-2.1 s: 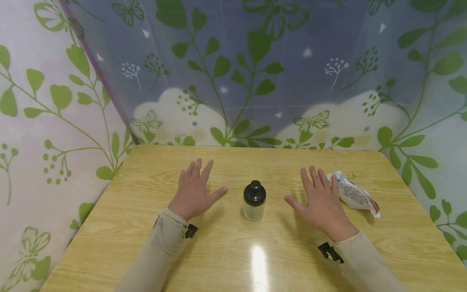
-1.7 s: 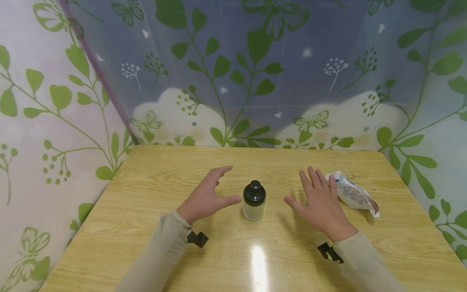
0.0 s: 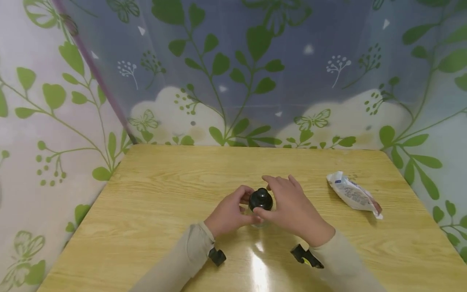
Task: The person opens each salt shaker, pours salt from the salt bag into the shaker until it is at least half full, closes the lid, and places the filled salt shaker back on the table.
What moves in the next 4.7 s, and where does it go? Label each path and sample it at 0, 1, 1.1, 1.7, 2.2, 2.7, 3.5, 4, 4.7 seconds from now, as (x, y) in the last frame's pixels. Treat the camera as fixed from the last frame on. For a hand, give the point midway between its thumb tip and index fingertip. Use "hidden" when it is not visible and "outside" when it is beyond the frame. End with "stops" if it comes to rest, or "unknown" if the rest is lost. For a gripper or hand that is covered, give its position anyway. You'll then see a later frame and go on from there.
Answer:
right hand: (257, 191) (257, 193) (257, 193) (256, 195) (256, 195) (259, 205) stops

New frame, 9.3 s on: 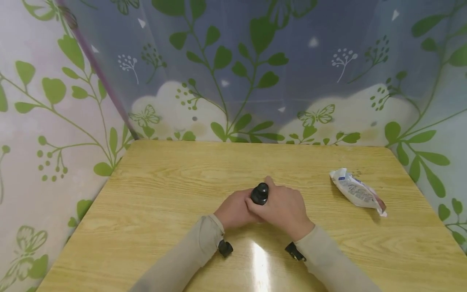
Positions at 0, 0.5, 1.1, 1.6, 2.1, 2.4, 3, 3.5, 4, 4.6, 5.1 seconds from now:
left hand: (267, 203) (267, 208) (262, 210) (258, 205) stops

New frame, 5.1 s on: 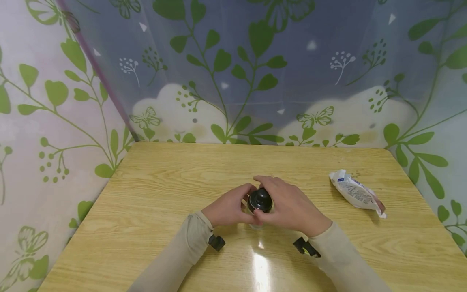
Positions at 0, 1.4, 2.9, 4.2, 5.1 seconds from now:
black shaker lid: (260, 200) (260, 199) (260, 201) (285, 177) (330, 197)
right hand: (253, 192) (255, 189) (256, 187) (281, 176) (323, 195)

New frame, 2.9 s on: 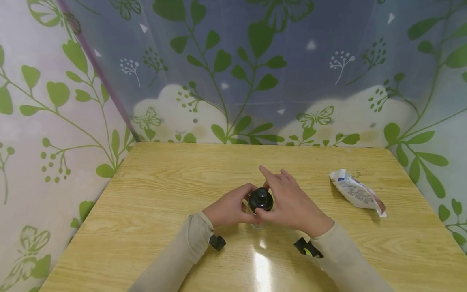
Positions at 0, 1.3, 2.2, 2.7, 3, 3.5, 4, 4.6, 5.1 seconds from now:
black shaker lid: (260, 200) (285, 177) (330, 196) (327, 209) (326, 210) stops
right hand: (256, 186) (281, 176) (323, 194) (319, 205) (319, 209) (319, 207) (321, 199) (345, 183) (347, 183)

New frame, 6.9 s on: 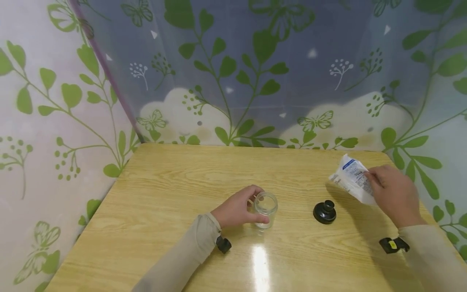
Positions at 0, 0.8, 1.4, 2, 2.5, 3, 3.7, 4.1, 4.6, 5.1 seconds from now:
white salt bag: (355, 180) (346, 172) (318, 177) (293, 184) (287, 187) (291, 188) (300, 182) (311, 182) (310, 176) (300, 179)
left hand: (266, 204) (257, 177) (273, 167) (290, 163) (283, 171) (286, 172) (291, 167) (299, 165) (298, 164) (294, 167)
right hand: (359, 174) (351, 166) (323, 171) (292, 173) (283, 175) (291, 169) (295, 208) (294, 189) (294, 174) (293, 172)

